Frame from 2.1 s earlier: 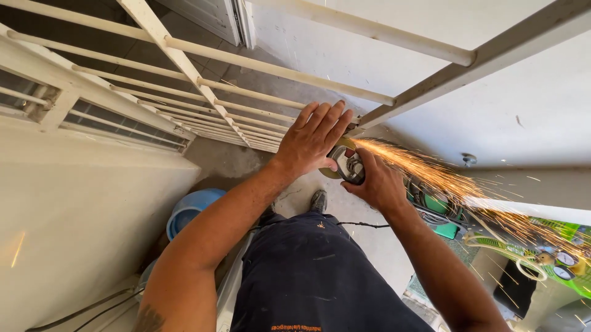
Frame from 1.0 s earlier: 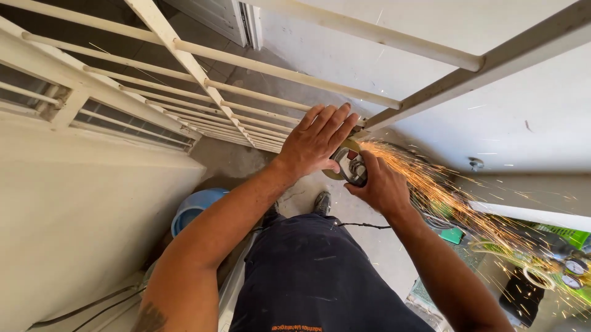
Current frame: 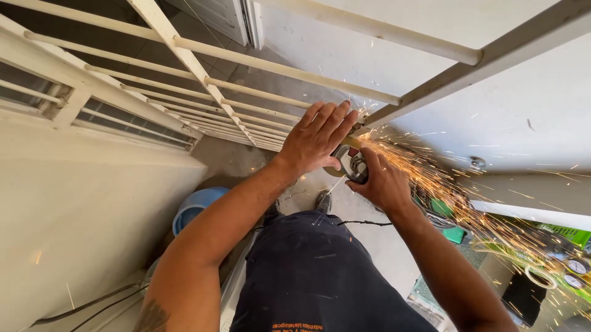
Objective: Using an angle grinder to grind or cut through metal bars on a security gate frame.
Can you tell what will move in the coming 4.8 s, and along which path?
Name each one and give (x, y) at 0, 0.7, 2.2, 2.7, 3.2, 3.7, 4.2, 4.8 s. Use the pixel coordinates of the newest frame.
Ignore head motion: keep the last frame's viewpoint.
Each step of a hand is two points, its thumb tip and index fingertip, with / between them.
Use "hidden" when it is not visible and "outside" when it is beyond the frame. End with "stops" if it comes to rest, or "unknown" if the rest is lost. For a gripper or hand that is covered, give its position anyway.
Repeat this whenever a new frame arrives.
corded angle grinder: (353, 162) (355, 163) (365, 170) (367, 161) (368, 156) stops
left hand: (334, 164)/(357, 115) (340, 163)/(358, 116) (349, 182)/(369, 115) (350, 169)/(369, 111) (355, 160)/(370, 108) stops
right hand: (345, 184)/(362, 150) (349, 183)/(366, 150) (359, 193)/(378, 165) (361, 184)/(379, 156) (361, 177)/(380, 149) stops

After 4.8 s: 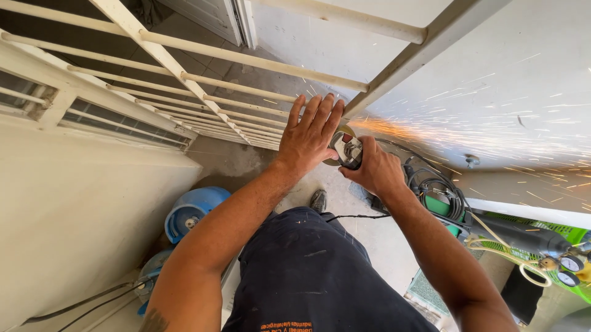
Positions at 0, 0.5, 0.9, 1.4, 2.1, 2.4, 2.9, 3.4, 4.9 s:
corded angle grinder: (347, 150) (347, 150) (350, 149) (349, 148) (351, 148) (351, 147) (362, 170) (369, 193) (386, 258)
white barred metal security gate: (240, 101) (241, 103) (240, 102) (241, 101) (242, 103) (241, 103) (242, 104) (235, 103) (264, 269)
left hand: (332, 156)/(343, 104) (331, 157)/(343, 107) (334, 155)/(341, 103) (334, 153)/(342, 103) (335, 153)/(342, 103) (335, 153)/(341, 104) (328, 147)/(341, 100) (288, 121)/(301, 96) (331, 275)/(308, 263)
right hand: (339, 171)/(360, 145) (339, 172)/(362, 147) (341, 170)/(366, 146) (340, 169)/(366, 145) (342, 168)/(367, 145) (342, 167)/(367, 144) (356, 189)/(380, 169) (358, 215)/(386, 193) (404, 283)/(387, 236)

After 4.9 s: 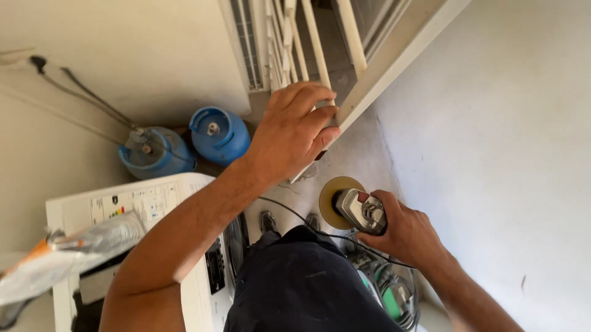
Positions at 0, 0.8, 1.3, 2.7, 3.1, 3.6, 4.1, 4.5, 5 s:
corded angle grinder: (358, 208) (344, 188) (341, 185) (316, 158) (312, 159) (313, 160) (311, 162) stops
white barred metal security gate: (309, 78) (299, 78) (272, 67) (244, 36) (240, 36) stops
left hand: (341, 128)/(331, 114) (347, 125)/(347, 101) (291, 128)/(291, 114) (270, 95)/(280, 91) (270, 95)/(281, 87) (271, 96)/(280, 90) stops
right hand: (355, 237)/(373, 195) (348, 216)/(359, 174) (348, 214)/(349, 167) (337, 174)/(312, 135) (335, 173)/(307, 138) (334, 175)/(308, 139) (332, 175)/(306, 141) stops

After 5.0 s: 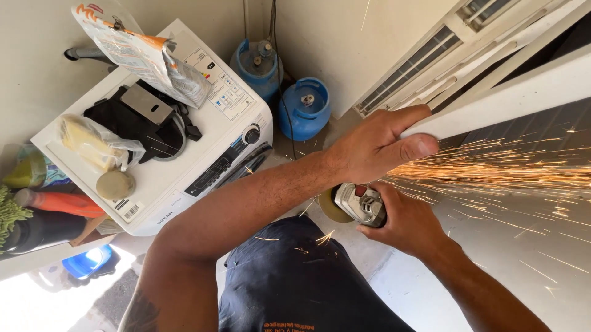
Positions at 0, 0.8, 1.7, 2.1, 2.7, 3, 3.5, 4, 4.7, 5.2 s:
white barred metal security gate: (457, 83) (452, 80) (453, 84) (444, 95) stops
left hand: (427, 139)/(426, 143) (424, 135)/(422, 139) (424, 137)/(422, 143) (374, 156)/(369, 133) (372, 160)/(368, 143) stops

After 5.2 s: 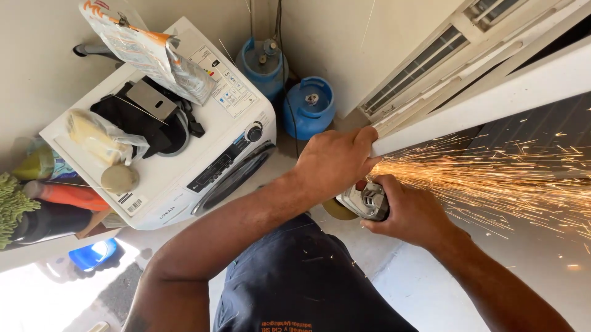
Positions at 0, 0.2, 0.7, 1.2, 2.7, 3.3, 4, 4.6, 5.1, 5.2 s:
corded angle grinder: (362, 200) (363, 199) (362, 198) (363, 198) (364, 193) (359, 194) (359, 190) stops
white barred metal security gate: (445, 95) (445, 94) (443, 93) (444, 94) (440, 83) (440, 95) stops
left hand: (371, 161)/(368, 141) (371, 158)/(369, 139) (369, 157)/(367, 138) (371, 157)/(367, 138) (365, 149)/(359, 130) (373, 152)/(360, 133) (370, 150)/(363, 130) stops
right hand: (364, 225)/(375, 184) (363, 224)/(375, 183) (364, 223)/(375, 182) (365, 221)/(376, 182) (371, 219)/(381, 179) (367, 217)/(373, 177) (367, 214)/(373, 172) (370, 213)/(376, 171) stops

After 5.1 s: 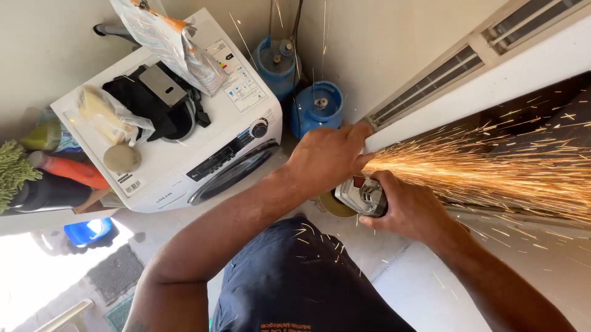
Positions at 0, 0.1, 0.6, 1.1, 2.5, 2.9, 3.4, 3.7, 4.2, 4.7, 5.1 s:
corded angle grinder: (358, 195) (359, 194) (362, 197) (361, 196) (359, 271) (369, 291) (373, 269) (371, 259) (373, 252) (375, 252) (379, 252)
white barred metal security gate: (445, 107) (444, 106) (447, 107) (449, 107) (448, 165) (473, 199) (525, 183) (521, 190) (521, 188) (512, 186) (509, 183)
left hand: (369, 155)/(364, 135) (370, 155)/(365, 135) (373, 157)/(365, 136) (372, 157)/(364, 137) (398, 235)/(391, 201) (426, 280)/(453, 255) (453, 278)/(478, 278) (454, 249)/(458, 252) (450, 275)/(486, 276) (447, 280)/(468, 261) (449, 281)/(468, 260)
right hand: (364, 223)/(375, 182) (366, 222)/(376, 182) (367, 223)/(379, 184) (367, 222)/(376, 183) (336, 291)/(378, 279) (344, 306)/(390, 304) (347, 269)/(385, 290) (346, 254)/(381, 280) (349, 242)/(382, 274) (351, 243)/(383, 273) (356, 246)/(385, 276)

